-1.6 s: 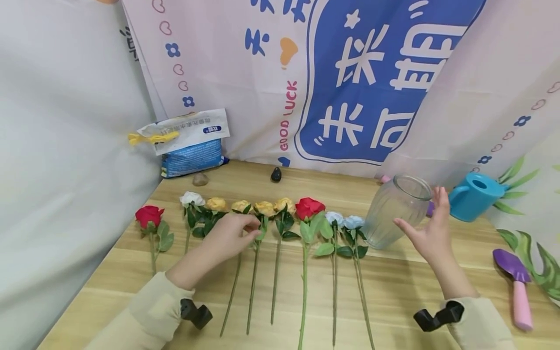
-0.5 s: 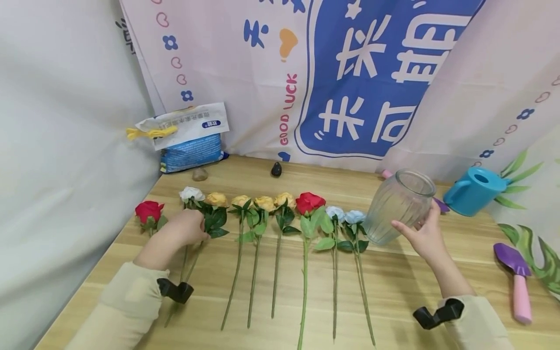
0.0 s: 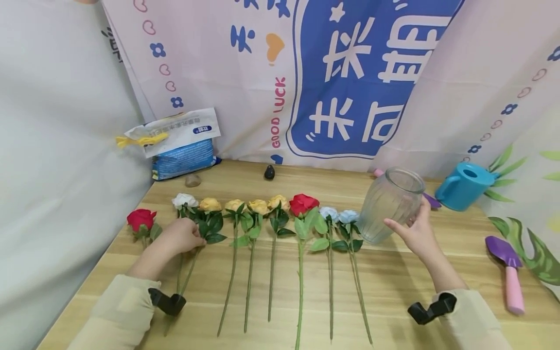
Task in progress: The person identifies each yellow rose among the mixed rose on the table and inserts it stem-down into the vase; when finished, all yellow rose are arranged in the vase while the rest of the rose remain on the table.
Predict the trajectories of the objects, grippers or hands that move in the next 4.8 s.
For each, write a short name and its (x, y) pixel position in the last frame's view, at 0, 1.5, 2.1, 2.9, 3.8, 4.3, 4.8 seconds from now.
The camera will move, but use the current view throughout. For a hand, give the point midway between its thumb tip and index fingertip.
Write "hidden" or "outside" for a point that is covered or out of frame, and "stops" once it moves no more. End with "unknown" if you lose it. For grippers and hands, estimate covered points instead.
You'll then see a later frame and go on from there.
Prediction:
yellow rose with dark leaves: (202, 233) (322, 122) (417, 64) (411, 134) (412, 165) (410, 174) (408, 175)
left hand: (194, 243) (315, 136) (408, 84) (400, 150) (396, 170) (396, 170) (374, 155)

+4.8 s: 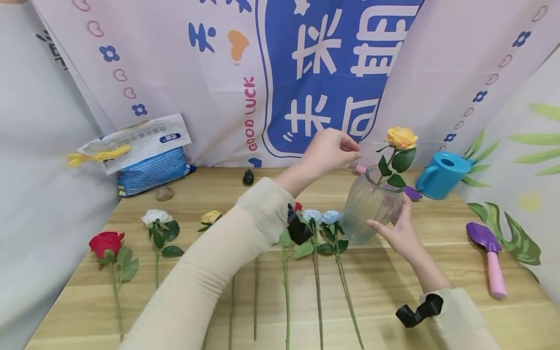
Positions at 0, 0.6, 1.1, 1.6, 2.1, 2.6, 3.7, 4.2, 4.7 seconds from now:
yellow rose with bare stem: (210, 223) (210, 223) (210, 223) (210, 223) (195, 282) (191, 282) (224, 186) (306, 126) (374, 81)
left hand: (351, 155) (248, 171) (205, 226) (204, 251) (209, 250) (205, 250) (231, 166) (309, 108) (375, 59)

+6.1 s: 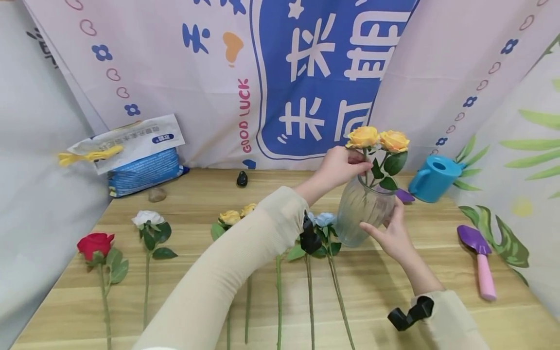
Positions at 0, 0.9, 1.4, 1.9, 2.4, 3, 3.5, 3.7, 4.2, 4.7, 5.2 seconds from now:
yellow rose with light leaves: (229, 223) (229, 223) (229, 223) (229, 223) (225, 269) (211, 271) (222, 232) (239, 201) (292, 141) (348, 92) (372, 116)
left hand: (363, 165) (312, 162) (230, 211) (213, 256) (218, 257) (207, 251) (221, 217) (235, 188) (288, 126) (343, 76) (370, 105)

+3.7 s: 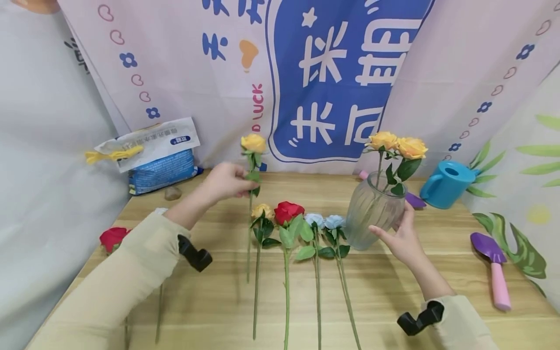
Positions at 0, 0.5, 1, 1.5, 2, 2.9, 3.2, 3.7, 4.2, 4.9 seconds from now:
yellow rose with light leaves: (251, 200) (304, 143) (359, 96) (383, 120) (379, 157) (392, 181) (395, 183) (398, 187) stops
left hand: (248, 188) (301, 129) (355, 81) (381, 108) (376, 149) (382, 178) (383, 181) (379, 179) (300, 181) (248, 245)

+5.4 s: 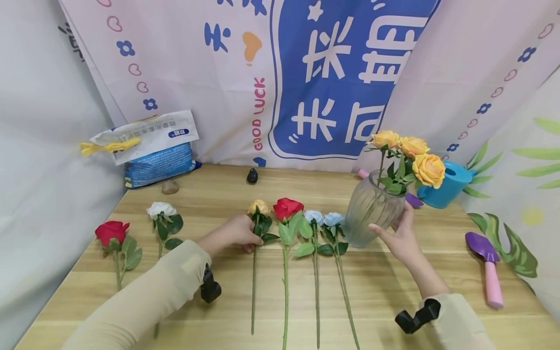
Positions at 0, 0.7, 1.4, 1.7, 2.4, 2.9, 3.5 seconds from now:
yellow rose with dark leaves: (255, 248) (245, 227) (289, 155) (330, 126) (380, 95) (374, 129) (375, 161)
left hand: (251, 244) (241, 223) (285, 154) (324, 125) (376, 93) (370, 124) (366, 160)

